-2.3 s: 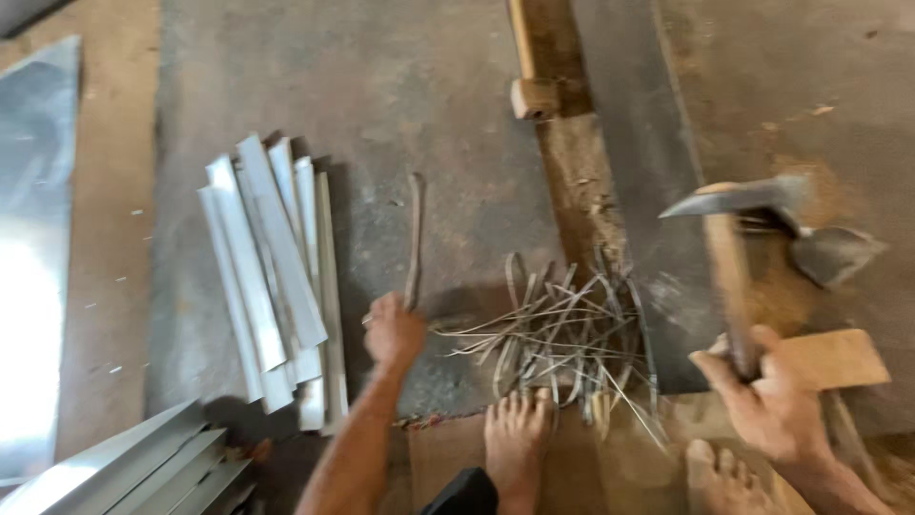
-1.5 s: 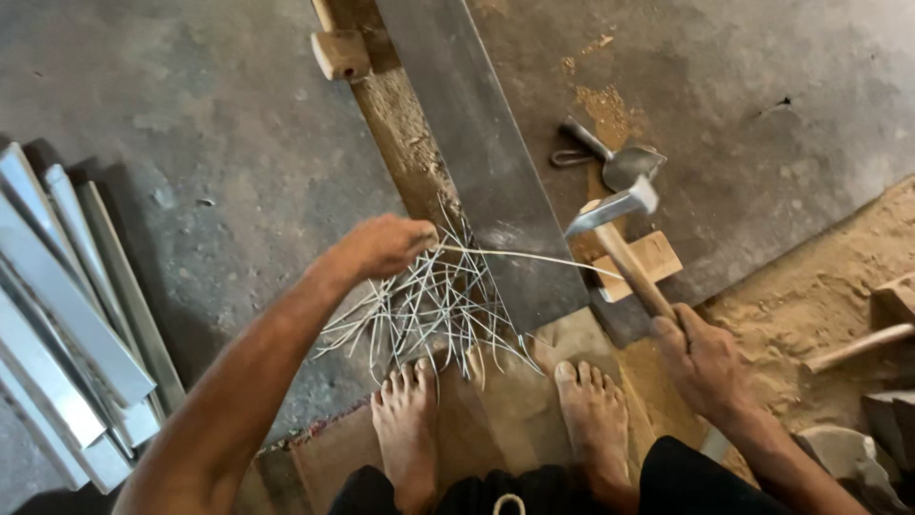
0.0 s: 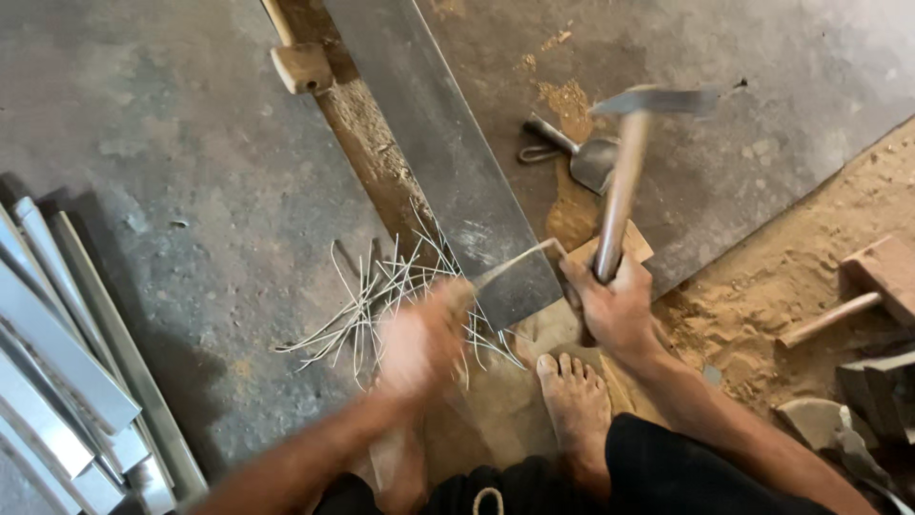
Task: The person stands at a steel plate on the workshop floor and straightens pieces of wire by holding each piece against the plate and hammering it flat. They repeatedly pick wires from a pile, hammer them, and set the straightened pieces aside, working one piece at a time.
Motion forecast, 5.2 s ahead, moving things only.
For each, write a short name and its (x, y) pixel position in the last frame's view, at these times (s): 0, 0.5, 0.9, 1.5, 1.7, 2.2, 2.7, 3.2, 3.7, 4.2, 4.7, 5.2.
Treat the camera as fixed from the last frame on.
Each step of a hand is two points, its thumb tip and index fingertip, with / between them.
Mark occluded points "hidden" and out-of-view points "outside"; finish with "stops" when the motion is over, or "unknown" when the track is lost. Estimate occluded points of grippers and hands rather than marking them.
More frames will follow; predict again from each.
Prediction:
metal hammer with wooden handle: (620, 193) (486, 289) (580, 273) (561, 250) (553, 240) (546, 262) (546, 252) (543, 247) (550, 246) (539, 236) (545, 210) (553, 226)
thin metal wire piece: (512, 263) (347, 260) (466, 256) (468, 252) (476, 247) (469, 257) (468, 250) (470, 246) (470, 251) (487, 310) (520, 261) (478, 265)
left hand: (471, 300)/(476, 290) (355, 347)/(365, 345) (443, 282)/(443, 289) (446, 278)/(454, 298) (450, 273)/(451, 289) (451, 273)/(452, 294) (425, 298)/(430, 285) (450, 277)/(450, 279) (443, 287)/(441, 295) (439, 298)/(445, 294) (499, 321)/(501, 308) (472, 322)/(477, 328)
right hand: (559, 267)/(580, 273) (490, 392)/(505, 372) (602, 319)/(606, 305) (583, 283)/(597, 280) (580, 290)/(598, 287) (579, 306)/(600, 300) (569, 291)/(592, 281) (574, 294)/(595, 293) (576, 285)/(596, 280) (550, 303)/(567, 286) (518, 283)/(526, 277) (575, 279)/(583, 276)

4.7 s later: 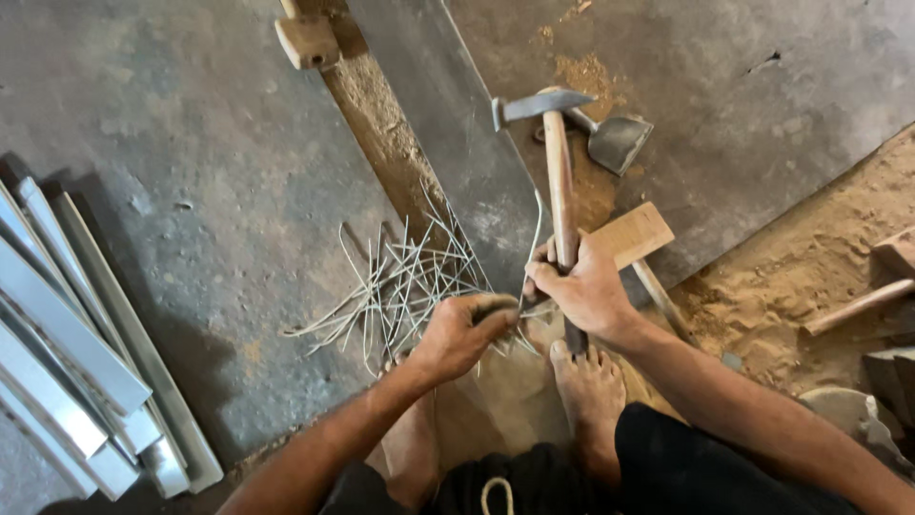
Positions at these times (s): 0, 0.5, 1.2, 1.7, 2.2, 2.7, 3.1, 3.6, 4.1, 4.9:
metal hammer with wooden handle: (562, 193) (570, 209) (548, 237) (567, 211) (546, 255) (574, 232) (565, 208) (562, 203) (554, 252) (596, 264)
thin metal wire piece: (535, 246) (487, 249) (487, 250) (488, 236) (488, 222) (487, 224) (488, 227) (491, 226) (500, 222) (238, 308)
left hand: (512, 308)/(514, 295) (483, 309)/(488, 314) (484, 311)/(488, 319) (485, 298)/(490, 304) (483, 283)/(487, 289) (481, 283)/(481, 285) (481, 287)/(478, 291) (484, 290)/(478, 293) (489, 282)/(483, 285) (295, 315)/(281, 316)
right hand: (532, 269)/(540, 263) (592, 265)/(600, 262) (577, 284)/(596, 283) (585, 260)/(599, 255) (584, 301)/(601, 290) (590, 273)/(602, 267) (584, 243)/(596, 245) (580, 250)/(604, 256) (593, 302)/(610, 296) (612, 307)/(630, 306)

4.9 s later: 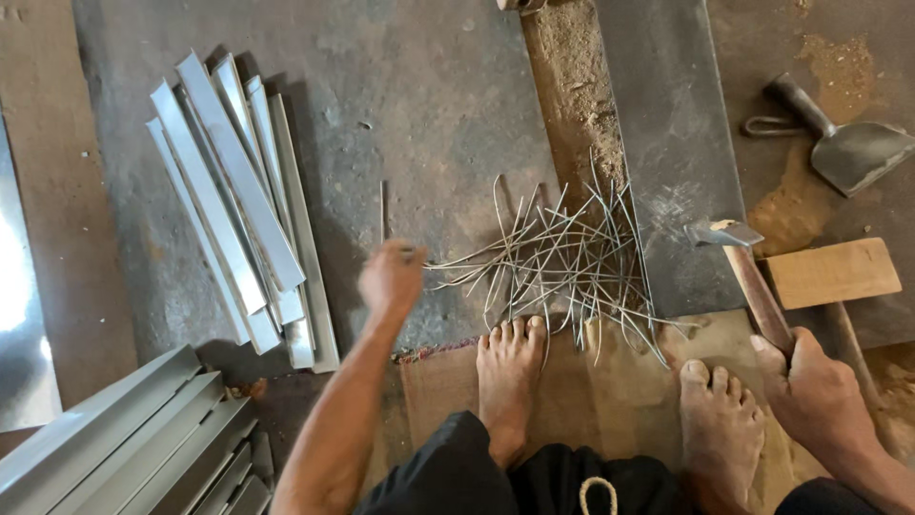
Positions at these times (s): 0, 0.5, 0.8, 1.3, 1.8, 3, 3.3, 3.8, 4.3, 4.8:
metal hammer with wooden handle: (758, 293) (748, 296) (814, 279) (719, 288) (732, 283) (742, 245) (745, 248) (752, 243) (744, 273) (739, 276)
thin metal wire piece: hidden (476, 175) (625, 217) (621, 243) (621, 241) (632, 231) (650, 220) (643, 223) (591, 204) (706, 172)
left hand: (422, 250)/(409, 247) (490, 196)/(483, 192) (593, 237)/(586, 237) (600, 257)/(588, 253) (608, 257)/(597, 251) (588, 268)/(584, 274) (601, 263)/(596, 271) (595, 270)/(593, 278) (541, 224)/(537, 218) (705, 141)/(694, 146)
right hand: (762, 347)/(787, 354) (755, 352)/(782, 356) (800, 335)/(814, 322) (752, 353)/(779, 360) (750, 337)/(773, 337) (761, 298)/(790, 302) (758, 311)/(786, 316) (771, 302)/(788, 310) (753, 327)/(768, 333) (759, 349)/(777, 347)

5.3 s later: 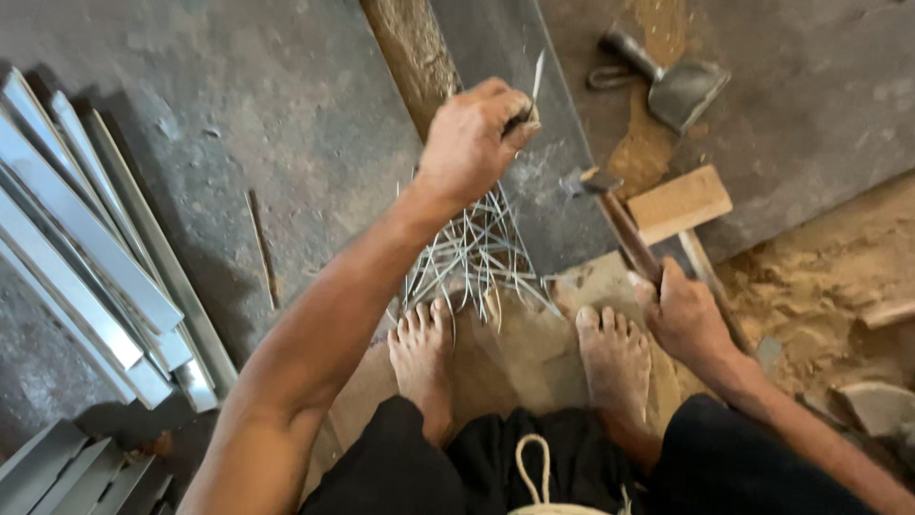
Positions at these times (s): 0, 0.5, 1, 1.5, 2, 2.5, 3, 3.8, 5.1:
metal hammer with wooden handle: (626, 232) (639, 220) (626, 212) (636, 187) (635, 148) (597, 217) (648, 233) (643, 235) (626, 244)
thin metal wire piece: (536, 86) (533, 176) (535, 180) (534, 183) (532, 190) (529, 185) (330, 241) hidden (267, 255)
thin metal wire piece: hidden hidden hidden hidden hidden hidden hidden (393, 181) (516, 209)
left hand: (538, 127)/(528, 116) (527, 248)/(521, 247) (531, 254)/(517, 257) (529, 258)/(517, 263) (527, 264)/(517, 269) (527, 256)/(520, 266) (353, 256)/(354, 252) (375, 228)/(367, 225) (507, 223)/(502, 220)
right hand: (639, 287)/(660, 277) (650, 276)/(671, 281) (643, 274)/(663, 270) (650, 229)/(659, 229) (641, 215)/(662, 218) (637, 261)/(655, 254) (653, 275)/(673, 272) (652, 287)/(676, 287) (651, 288)/(670, 287)

